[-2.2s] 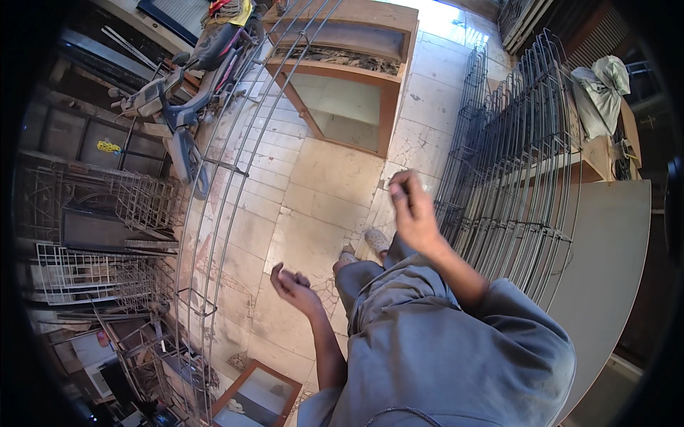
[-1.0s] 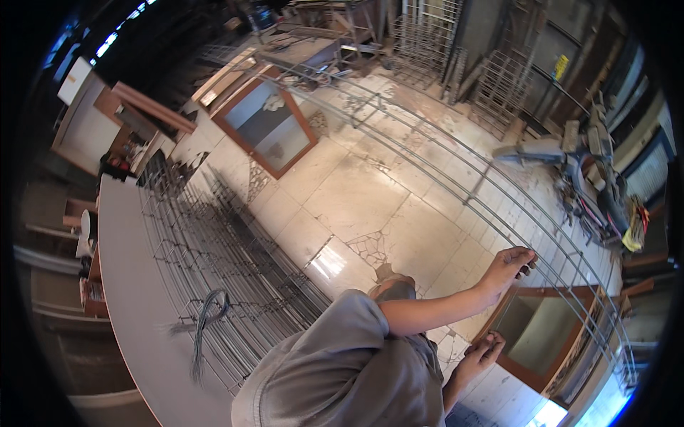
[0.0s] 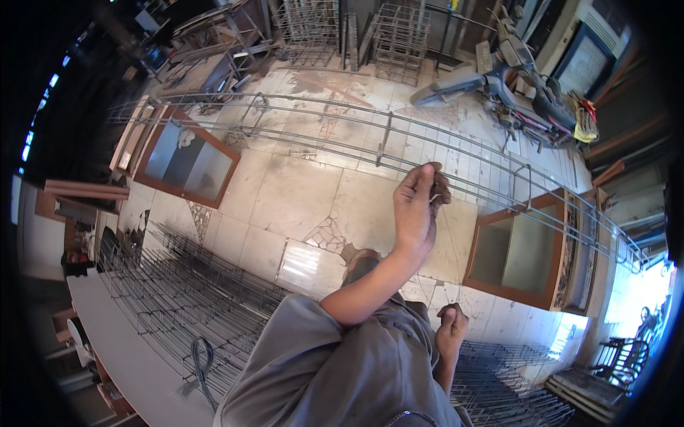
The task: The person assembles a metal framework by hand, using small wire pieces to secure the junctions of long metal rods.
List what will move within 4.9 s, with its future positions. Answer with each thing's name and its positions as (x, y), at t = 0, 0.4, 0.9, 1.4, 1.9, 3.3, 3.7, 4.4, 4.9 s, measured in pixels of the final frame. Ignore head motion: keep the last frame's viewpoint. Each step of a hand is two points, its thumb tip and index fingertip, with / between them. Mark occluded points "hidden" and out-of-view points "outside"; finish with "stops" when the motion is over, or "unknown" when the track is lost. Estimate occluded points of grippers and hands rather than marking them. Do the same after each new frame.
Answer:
thin tie wire: (445, 240) (429, 253) (397, 232) (413, 258) (389, 238) (446, 243) (496, 265) (505, 222) (509, 219)
left hand: (427, 168)/(439, 168) (411, 164)/(416, 167) (348, 137)/(355, 139) (329, 135)/(332, 139) (339, 133)/(344, 143) (426, 163)/(432, 174) (506, 249)/(504, 249) (508, 206)/(504, 201) (509, 209)/(506, 209)
right hand: (451, 306)/(442, 316) (438, 316)/(441, 318) (483, 337)/(479, 330) (479, 341)/(476, 334) (436, 340)/(464, 316) (447, 315)/(469, 298) (487, 277)/(493, 275) (505, 233)/(505, 234) (512, 226)/(513, 228)

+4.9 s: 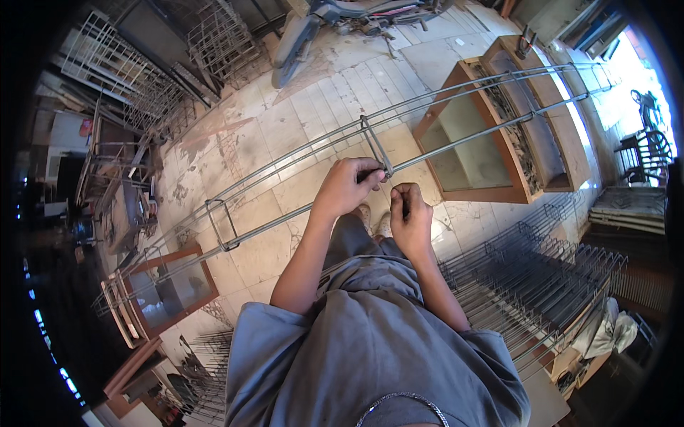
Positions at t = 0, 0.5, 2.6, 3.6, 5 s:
thin tie wire: (388, 186) (391, 182) (391, 161) (400, 167) (393, 175)
left hand: (381, 176)/(381, 173) (387, 178)/(381, 175) (399, 175)/(383, 179) (392, 171)/(376, 178) (392, 173)/(379, 182)
right hand: (397, 192)/(400, 192) (393, 193)/(396, 191) (393, 137)/(385, 119) (426, 184)/(415, 165) (395, 184)/(395, 177)

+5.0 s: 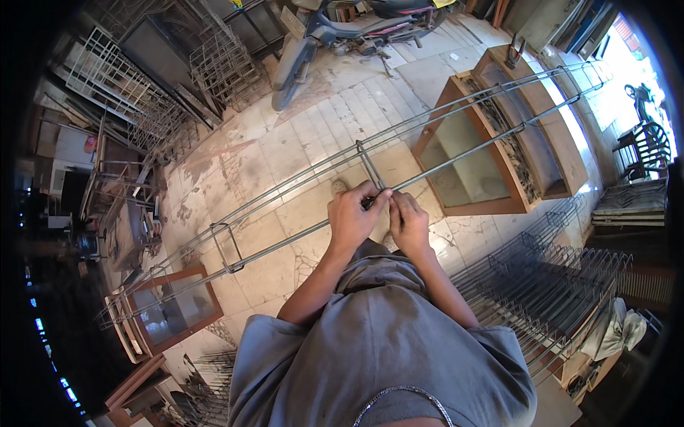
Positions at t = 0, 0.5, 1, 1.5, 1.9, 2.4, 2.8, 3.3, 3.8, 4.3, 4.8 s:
thin tie wire: (390, 193) (390, 198) (377, 193) (377, 182) (378, 179) (382, 185) (386, 188) (403, 191) (404, 187) (408, 188) hidden
left hand: (388, 191)/(377, 200) (386, 199)/(377, 196) (384, 201)/(375, 194) (375, 179)/(371, 185) (376, 168)/(373, 179) (370, 172)/(370, 183) (378, 167)/(377, 180) (402, 184)/(391, 185) (383, 205)/(379, 185) (379, 194)/(377, 190) (373, 190)/(381, 188)
right hand: (393, 202)/(392, 195) (404, 215)/(405, 207) (395, 197)/(394, 190) (391, 188)/(386, 177) (384, 186)/(389, 176) (392, 187)/(393, 182) (393, 193)/(396, 191) (379, 208)/(384, 202) (424, 217)/(434, 203) (436, 218)/(441, 207) (471, 252)/(476, 243)

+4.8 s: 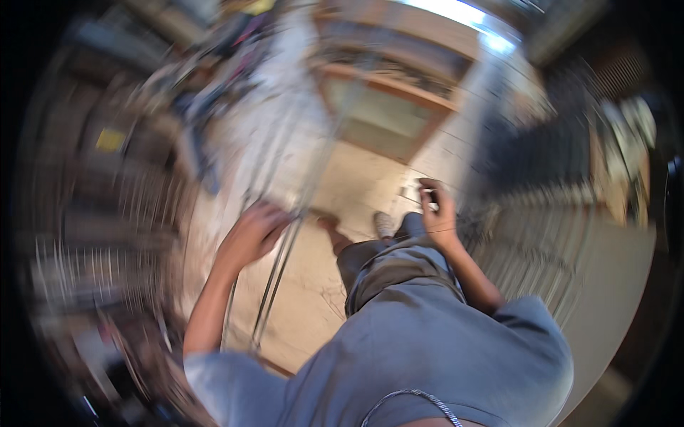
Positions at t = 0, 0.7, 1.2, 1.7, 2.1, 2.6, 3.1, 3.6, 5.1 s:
thin tie wire: hidden (584, 283) (580, 292) (597, 359) outside (372, 418) (458, 302) (423, 330) (310, 378)
left hand: (283, 226)/(287, 218) (260, 244)/(244, 224) (284, 268)/(277, 252) (319, 343)/(316, 332) (409, 417)/(426, 412) (298, 391)/(298, 390) outside outside (242, 388)/(240, 385)
right hand: (420, 193)/(418, 182) (576, 286)/(582, 281) (576, 301)/(579, 299) (594, 364)/(596, 353) outside (380, 424)/(372, 417) (471, 318)/(460, 286) (434, 353)/(430, 316) (369, 373)/(371, 368)

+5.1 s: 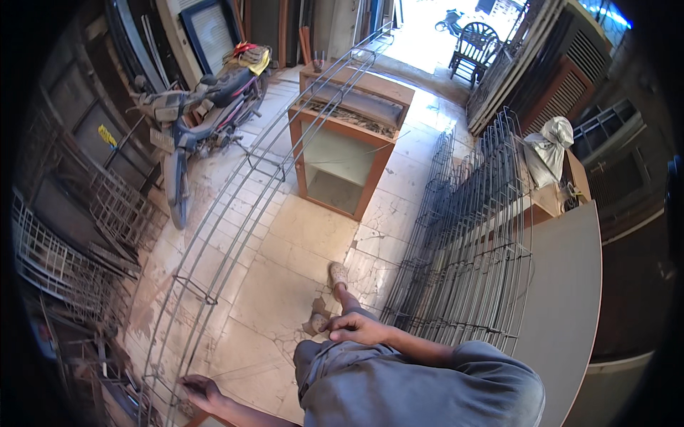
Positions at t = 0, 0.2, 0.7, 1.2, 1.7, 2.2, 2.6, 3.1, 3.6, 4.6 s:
thin tie wire: (262, 363) (259, 368) (241, 362) (251, 328) (237, 316) (231, 310) (226, 310) (222, 306) (222, 303) (216, 304)
left hand: (178, 383)/(177, 378) (181, 385)/(180, 382) (172, 397)/(172, 395) (227, 325)/(235, 320) (205, 326)/(199, 327) (221, 303)/(207, 310) (218, 303)/(211, 310) (218, 302)/(213, 307) (217, 302)/(212, 305) (213, 299)/(207, 308)
right hand: (332, 337)/(333, 338) (335, 328)/(332, 326) (323, 315)/(320, 296) (266, 328)/(266, 320) (256, 315)/(258, 315) (247, 319)/(248, 316) (237, 317)/(240, 316) (230, 312)/(226, 306) (229, 310)/(227, 306) (224, 318)/(223, 306)

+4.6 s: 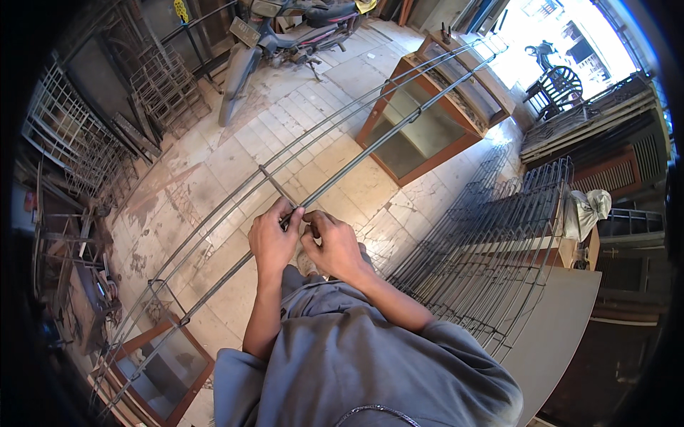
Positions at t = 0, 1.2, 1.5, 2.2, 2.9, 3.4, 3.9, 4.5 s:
thin tie wire: (302, 215) (303, 207) (305, 207) (301, 194) (293, 188) (307, 186) (302, 206) (303, 209)
left hand: (302, 209)/(286, 216) (307, 213)/(296, 212) (309, 215)/(297, 209) (309, 208)/(297, 207) (305, 205)/(294, 211) (304, 206)/(293, 213) stops
right hand: (308, 233)/(310, 220) (328, 212)/(319, 203) (326, 209)/(322, 203) (291, 164)/(310, 166) (284, 173)/(300, 173) (345, 195)/(340, 188) (305, 209)/(303, 201) (320, 225)/(313, 211)

